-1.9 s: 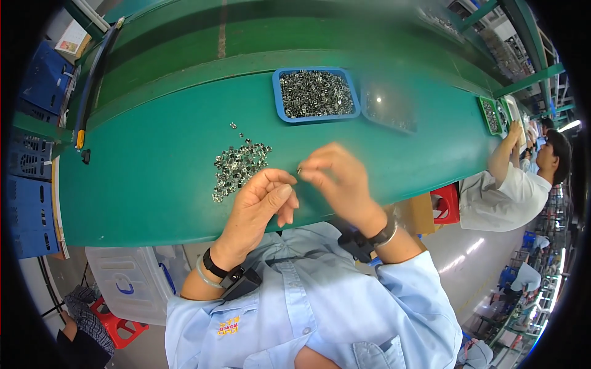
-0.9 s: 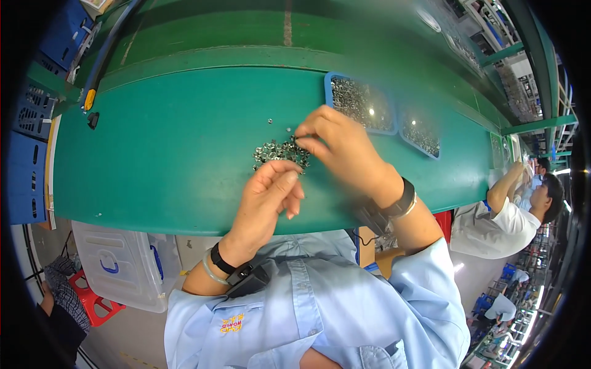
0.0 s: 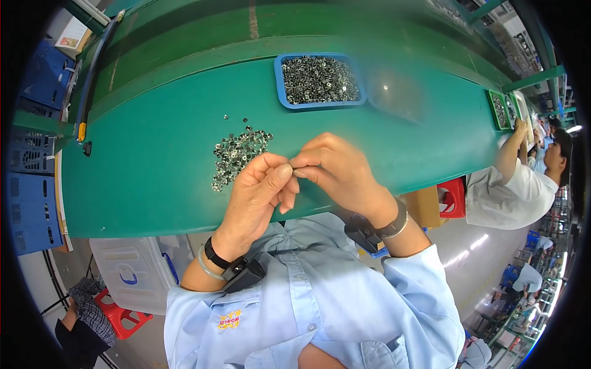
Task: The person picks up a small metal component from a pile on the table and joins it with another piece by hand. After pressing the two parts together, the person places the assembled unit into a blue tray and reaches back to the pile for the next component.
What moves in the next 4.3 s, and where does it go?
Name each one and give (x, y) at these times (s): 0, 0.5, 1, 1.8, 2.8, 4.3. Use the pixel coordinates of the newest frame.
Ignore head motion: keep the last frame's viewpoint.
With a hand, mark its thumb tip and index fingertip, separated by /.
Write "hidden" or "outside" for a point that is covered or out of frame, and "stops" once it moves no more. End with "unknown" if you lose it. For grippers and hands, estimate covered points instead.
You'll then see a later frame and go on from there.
small metal component: (293, 170) (286, 170) (285, 173) (288, 174) (292, 185) hidden
small metal component: (246, 120) (246, 120) (246, 120) (246, 120) (246, 120) (287, 177)
left hand: (283, 166)/(291, 168) (276, 167)/(283, 169) (277, 173)/(282, 173) (278, 172)/(284, 177) (284, 175)/(285, 179) (276, 177)/(282, 183)
right hand: (300, 172)/(299, 163) (291, 173)/(287, 165) (290, 177)/(286, 168) (295, 178)/(293, 169) (296, 183)/(296, 176) (291, 183)/(287, 173)

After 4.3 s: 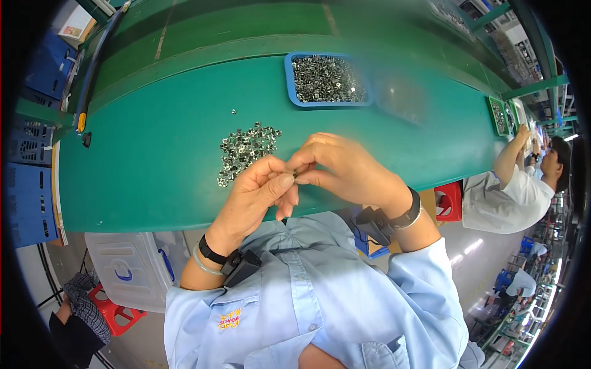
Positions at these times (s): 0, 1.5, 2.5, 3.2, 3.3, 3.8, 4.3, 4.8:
small metal component: (295, 174) (299, 164) (300, 165) (304, 168) (305, 169) (305, 180) (302, 185) (302, 176)
left hand: (285, 174)/(290, 180) (288, 159)/(297, 169) (291, 163)/(297, 167) (293, 168)/(294, 175) (295, 168)/(296, 175) (289, 174)/(296, 181) (289, 174)/(293, 180) (286, 166)/(293, 178)
right hand: (300, 180)/(296, 170) (306, 167)/(307, 158) (305, 168)/(303, 158) (308, 172)/(306, 162) (310, 171)/(308, 161) (309, 182)/(309, 173) (304, 186)/(306, 179) (303, 180)/(307, 173)

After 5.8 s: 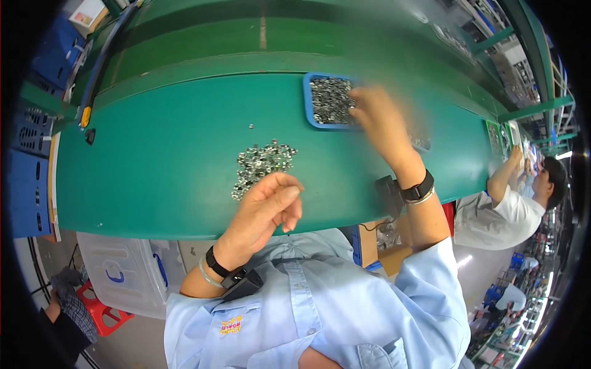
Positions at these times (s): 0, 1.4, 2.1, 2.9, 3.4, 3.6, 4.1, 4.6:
small metal component: (251, 126) (316, 191) (319, 190) (322, 193) (327, 194) (326, 197) (327, 195) (325, 186)
left hand: (290, 187)/(297, 189) (308, 189)/(312, 194) (306, 185)/(315, 194) (313, 188)/(319, 191) (315, 190)/(322, 191) (315, 191)/(320, 193) (320, 190)/(320, 193) (316, 183)/(321, 190)
right hand: (349, 109)/(349, 100) (319, 195)/(322, 187) (321, 194)/(325, 186) (324, 196)/(327, 188) (326, 197)/(330, 189) (326, 200)/(329, 194) (324, 195)/(328, 190) (326, 190)/(327, 185)

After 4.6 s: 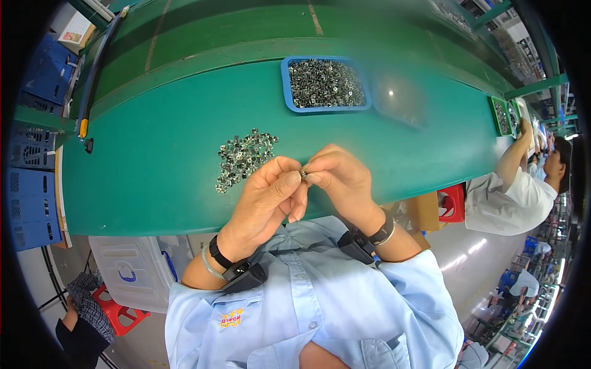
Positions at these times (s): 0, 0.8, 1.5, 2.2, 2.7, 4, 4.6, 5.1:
small metal component: hidden hidden (280, 162) (294, 158) (292, 165) (300, 177) (297, 179) (297, 183)
left hand: (292, 170)/(300, 177) (273, 193)/(278, 195) (270, 160)/(279, 165) (272, 162)/(278, 152) (286, 170)/(290, 167) (292, 175)/(291, 181) (284, 178)/(293, 179) (286, 183)/(297, 184)
right hand: (307, 178)/(308, 173) (290, 137)/(289, 127) (288, 167)/(287, 155) (299, 161)/(300, 160) (298, 168)/(298, 164) (304, 179)/(298, 173) (304, 183)/(299, 174) (302, 188)/(305, 181)

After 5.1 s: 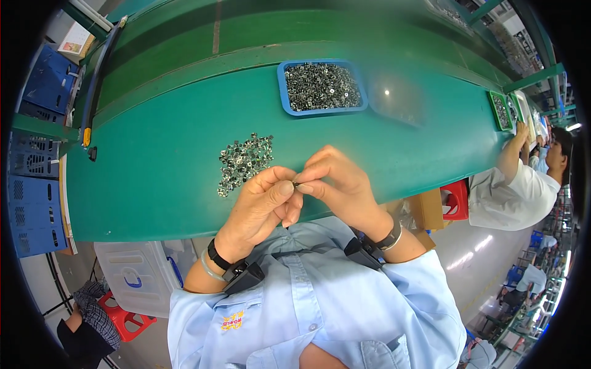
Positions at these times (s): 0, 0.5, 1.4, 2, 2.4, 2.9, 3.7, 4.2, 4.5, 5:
small metal component: hidden hidden hidden hidden hidden hidden (280, 162) (299, 171) stops
left hand: (285, 184)/(295, 185) (281, 187)/(292, 190) (281, 177)/(292, 185) (282, 174)/(293, 186) (284, 180)/(294, 186) (274, 165)/(286, 165) (264, 171)/(274, 169) (286, 171)/(304, 173) (290, 169)/(306, 170) (289, 169)/(295, 172)
right hand: (301, 189)/(303, 182) (299, 195)/(299, 188) (300, 190)/(302, 183) (299, 189)/(303, 181) (299, 189)/(303, 182) (323, 129)/(325, 120) (287, 163)/(284, 153) (307, 177)/(308, 166) (312, 177)/(313, 168) (307, 179)/(305, 169)

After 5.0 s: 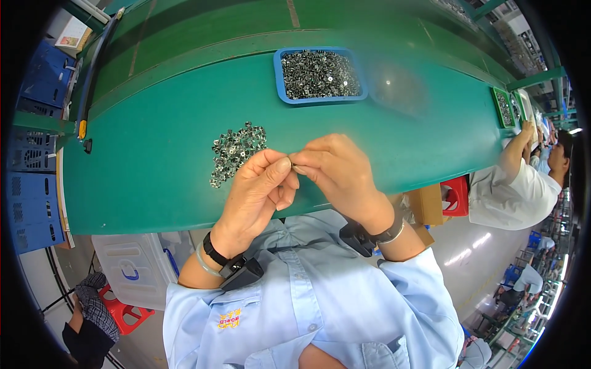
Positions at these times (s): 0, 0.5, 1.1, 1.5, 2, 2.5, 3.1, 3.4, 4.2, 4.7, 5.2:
small metal component: hidden hidden hidden hidden hidden hidden (274, 130) (290, 126) (286, 158) (290, 172) (291, 164)
left hand: (282, 159)/(289, 162) (282, 157)/(286, 164) (272, 160)/(287, 164) (276, 164)/(288, 172) (278, 157)/(289, 168) (274, 176)/(286, 183) (264, 177)/(275, 181) (261, 174)/(273, 176) (277, 156)/(284, 157) (278, 166)/(281, 173) (274, 161)/(282, 169)
right hand: (302, 170)/(299, 159) (300, 169)/(299, 158) (296, 173)/(296, 163) (298, 176)/(298, 169) (300, 173)/(302, 165) (326, 85)/(328, 77) (280, 135)/(279, 125) (292, 132)/(294, 123) (296, 162)/(295, 152) (295, 177)/(295, 167) (298, 171)/(298, 162)

